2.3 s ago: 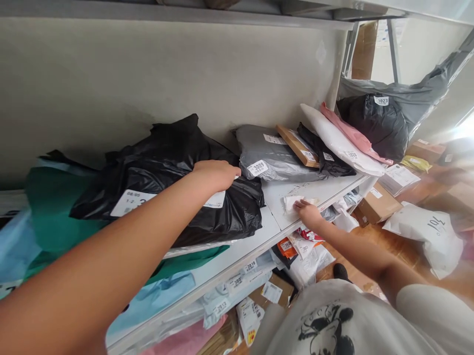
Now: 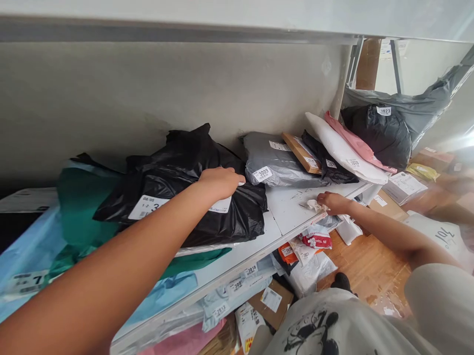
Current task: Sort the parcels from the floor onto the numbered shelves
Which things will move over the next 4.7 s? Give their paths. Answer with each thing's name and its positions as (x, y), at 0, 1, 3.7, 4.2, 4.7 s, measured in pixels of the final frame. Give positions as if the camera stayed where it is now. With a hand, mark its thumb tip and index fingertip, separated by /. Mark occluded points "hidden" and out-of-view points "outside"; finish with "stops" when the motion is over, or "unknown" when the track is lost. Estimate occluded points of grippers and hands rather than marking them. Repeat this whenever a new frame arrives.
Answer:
crumpled white wiping tissue: (315, 206) hidden (325, 184) (311, 190) (295, 197)
gray plastic mailer parcel: (274, 161) (274, 161) (324, 126) (319, 132) (309, 128)
left hand: (231, 183)/(243, 187) (270, 170)/(260, 171) (323, 74)/(326, 74) (329, 88)/(334, 89) (325, 95)/(329, 99)
right hand: (327, 212)/(319, 208) (343, 190)/(338, 190) (331, 193)/(323, 193) unknown

